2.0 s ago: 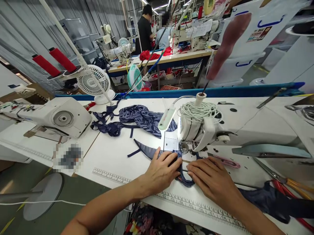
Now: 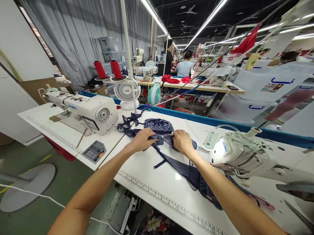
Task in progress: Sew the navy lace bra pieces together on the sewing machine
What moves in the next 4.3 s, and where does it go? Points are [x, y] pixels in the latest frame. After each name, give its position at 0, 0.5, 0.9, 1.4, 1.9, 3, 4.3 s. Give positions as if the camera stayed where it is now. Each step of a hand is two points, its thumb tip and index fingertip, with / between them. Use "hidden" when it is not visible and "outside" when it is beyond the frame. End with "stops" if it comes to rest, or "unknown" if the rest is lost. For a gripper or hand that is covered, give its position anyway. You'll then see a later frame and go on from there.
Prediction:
navy bra band with mesh wings: [227, 193] [227, 193] [227, 193] [227, 193] [221, 202] [214, 211] [217, 211]
navy lace bra cup panel: [169, 140] [148, 144] [164, 173] [175, 178] [172, 188] [170, 191] [176, 181]
left hand: [157, 139]/[155, 141] [162, 133]/[165, 130] [177, 170]/[177, 174] [206, 176]/[213, 180] [205, 176]/[200, 175] [198, 173]/[193, 172] [215, 187]/[213, 178]
right hand: [171, 135]/[173, 134] [161, 192]/[151, 194] [193, 172]/[188, 166] [207, 188]/[202, 186] [230, 197]/[212, 186] [229, 197]/[208, 183] [232, 186]/[222, 185]

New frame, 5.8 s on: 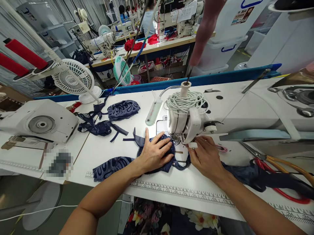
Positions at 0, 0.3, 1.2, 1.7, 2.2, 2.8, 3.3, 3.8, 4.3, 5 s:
navy bra band with mesh wings: [187, 163] [185, 167] [187, 163] [194, 149] [198, 145] [199, 146] [196, 143] [192, 181] [189, 179] [180, 171]
navy lace bra cup panel: [138, 162] [138, 163] [140, 160] [142, 160] [142, 151] [143, 151] [141, 148] [139, 148] [145, 147] [145, 144]
left hand: [173, 153]/[173, 144] [179, 181]/[170, 165] [162, 154]/[171, 154] [169, 163]/[175, 157] [165, 151]/[172, 148] [166, 151]/[172, 149] [160, 144]/[164, 144] [159, 148]/[165, 147] [163, 148]/[172, 147] [165, 144]/[169, 145]
right hand: [191, 144]/[187, 148] [186, 153]/[184, 152] [179, 172]/[173, 165] [181, 172]/[175, 167] [180, 166]/[174, 157] [180, 164]/[175, 156] [187, 155]/[186, 145] [207, 222]/[187, 209] [193, 163]/[175, 159] [192, 159]/[174, 152]

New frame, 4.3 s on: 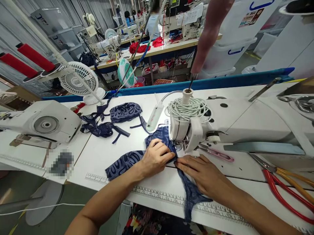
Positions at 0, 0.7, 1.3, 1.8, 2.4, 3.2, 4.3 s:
navy bra band with mesh wings: [190, 189] [181, 179] [181, 183] [180, 183] [181, 181] [172, 166] [167, 166]
navy lace bra cup panel: [146, 151] [146, 149] [146, 149] [149, 153] [150, 152] [152, 148] [153, 144]
left hand: [164, 154]/[174, 153] [166, 150]/[171, 151] [160, 155]/[167, 155] [168, 161]/[174, 158] [170, 159]/[176, 159] [169, 151]/[173, 150] [167, 152]/[173, 152]
right hand: [195, 172]/[176, 166] [195, 167]/[175, 159] [191, 175]/[173, 169] [191, 176]/[175, 171] [193, 176]/[175, 171] [192, 166]/[175, 157] [196, 168]/[175, 159]

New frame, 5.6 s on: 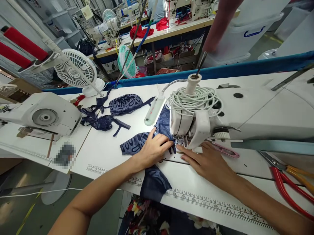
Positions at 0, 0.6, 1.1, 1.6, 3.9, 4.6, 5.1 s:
navy bra band with mesh wings: [156, 171] [148, 174] [141, 175] [141, 176] [144, 177] [147, 176] [146, 173]
left hand: [164, 147]/[172, 146] [165, 144]/[171, 143] [162, 146]/[169, 143] [163, 148]/[172, 146] [167, 147]/[173, 146] [163, 139]/[164, 140] [170, 142]/[171, 142]

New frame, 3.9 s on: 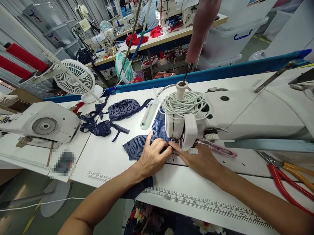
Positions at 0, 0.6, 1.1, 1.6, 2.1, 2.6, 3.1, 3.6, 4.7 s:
navy bra band with mesh wings: [144, 181] [146, 180] [146, 177] [144, 175] [144, 173] [146, 175] [146, 174] [145, 173] [146, 170]
left hand: [166, 150]/[171, 149] [162, 142]/[163, 143] [168, 144]/[169, 145] [167, 145]/[170, 147] [166, 146]/[170, 148] [169, 144]/[169, 144] stops

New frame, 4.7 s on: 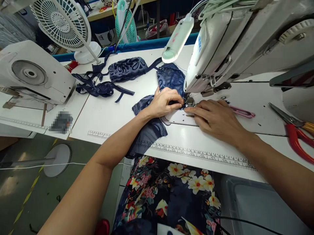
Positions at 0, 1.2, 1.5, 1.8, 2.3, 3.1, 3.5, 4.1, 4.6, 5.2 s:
navy bra band with mesh wings: [152, 131] [155, 133] [156, 130] [156, 130] [156, 128] [137, 141] [144, 148] [145, 153] [160, 139] [190, 149]
navy lace bra cup panel: [159, 95] [162, 96] [163, 95] [162, 95] [161, 93] [145, 100] [145, 116] [149, 127] [149, 150] [161, 159]
left hand: [181, 104]/[182, 105] [178, 102]/[184, 105] [175, 101]/[182, 106] [178, 100]/[181, 106] [176, 100]/[181, 103] [150, 94]/[150, 104] [154, 116]/[153, 122] [161, 120]/[156, 126] [165, 131]/[169, 119] [165, 139]/[175, 133]
right hand: [196, 113]/[186, 111] [202, 109]/[191, 106] [207, 106]/[195, 106] [207, 107]/[199, 108] [222, 100]/[212, 105] [198, 110]/[191, 111] [169, 115]/[163, 114] [175, 130]/[176, 128] [190, 136]/[184, 128] [190, 138]/[186, 143]

